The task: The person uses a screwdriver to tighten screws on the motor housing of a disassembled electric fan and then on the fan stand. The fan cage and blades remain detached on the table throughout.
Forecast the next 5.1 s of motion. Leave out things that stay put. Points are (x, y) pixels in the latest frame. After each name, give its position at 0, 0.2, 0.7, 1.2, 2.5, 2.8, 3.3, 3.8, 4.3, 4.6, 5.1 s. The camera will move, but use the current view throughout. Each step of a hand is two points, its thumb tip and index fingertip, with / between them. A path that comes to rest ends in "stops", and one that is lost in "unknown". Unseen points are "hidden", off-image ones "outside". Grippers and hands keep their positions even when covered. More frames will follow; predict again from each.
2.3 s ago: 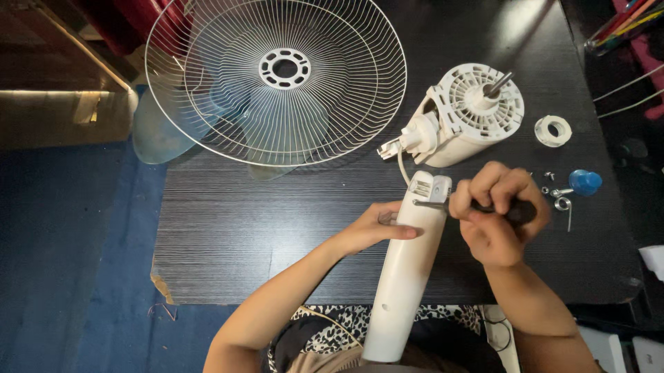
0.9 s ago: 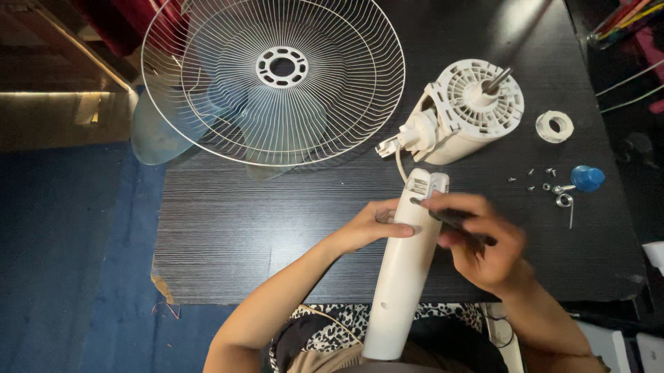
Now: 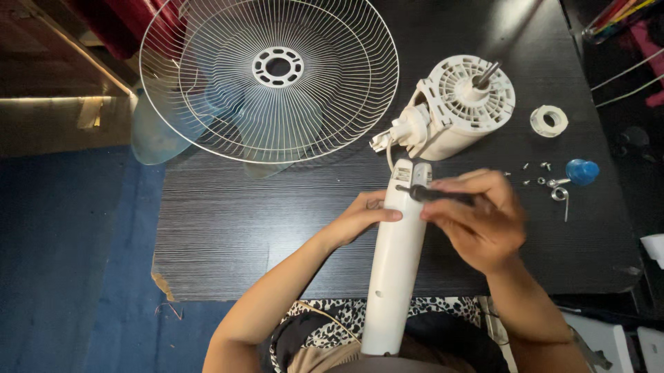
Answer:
white plastic fan stand column: (396, 258) (396, 258) (393, 256) (395, 255) (394, 257) (395, 259) (398, 263) (389, 256) (390, 238) stops
black-handled screwdriver: (436, 195) (429, 194) (412, 186) (414, 182) (428, 199) (424, 203) (451, 191) outside (583, 165) (565, 173) (511, 219)
left hand: (398, 215)/(409, 203) (396, 214)/(407, 201) (394, 210)/(405, 196) (393, 208)/(405, 194) (394, 210)/(405, 198) (394, 212)/(405, 197) (404, 224)/(404, 194) (402, 193)/(397, 176) (400, 176)/(402, 164) (402, 182)/(402, 161) (398, 182)/(399, 164)
right hand: (435, 209)/(432, 196) (433, 205)/(424, 192) (428, 205)/(417, 190) (410, 182)/(415, 169) (412, 205)/(432, 189) (417, 211)/(416, 183) (434, 192)/(463, 184) outside (567, 161)/(568, 157) (552, 173)/(555, 166) (508, 217)/(514, 201)

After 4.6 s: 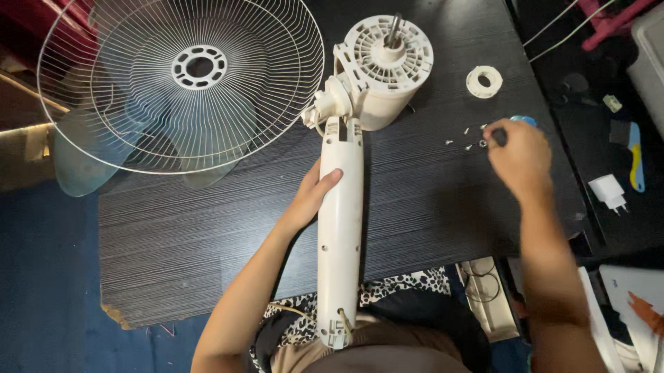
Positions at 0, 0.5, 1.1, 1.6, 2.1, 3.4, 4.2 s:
white plastic fan stand column: (340, 231) (337, 231) (338, 230) (330, 229) stops
black-handled screwdriver: (499, 137) (455, 189) (510, 146) (473, 172) (357, 262) (374, 263) (348, 271)
right hand: (487, 138)/(489, 131) (452, 188)/(456, 172) (496, 145)/(507, 141) (462, 162)/(469, 163) (352, 251)/(353, 244) (418, 268)/(417, 262) (372, 297)/(369, 277)

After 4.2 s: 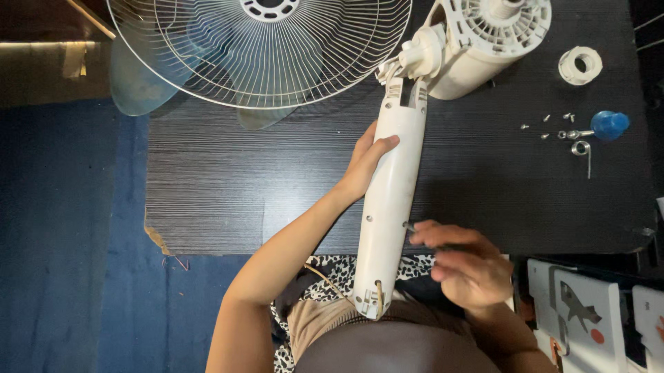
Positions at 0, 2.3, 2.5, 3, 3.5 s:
white plastic fan stand column: (390, 199) (494, 240) stops
black-handled screwdriver: (453, 247) (588, 235) stops
left hand: (394, 139)/(400, 119) (468, 128)/(439, 53) (617, 235)/outside outside outside
right hand: (436, 278)/(436, 257) outside outside outside outside

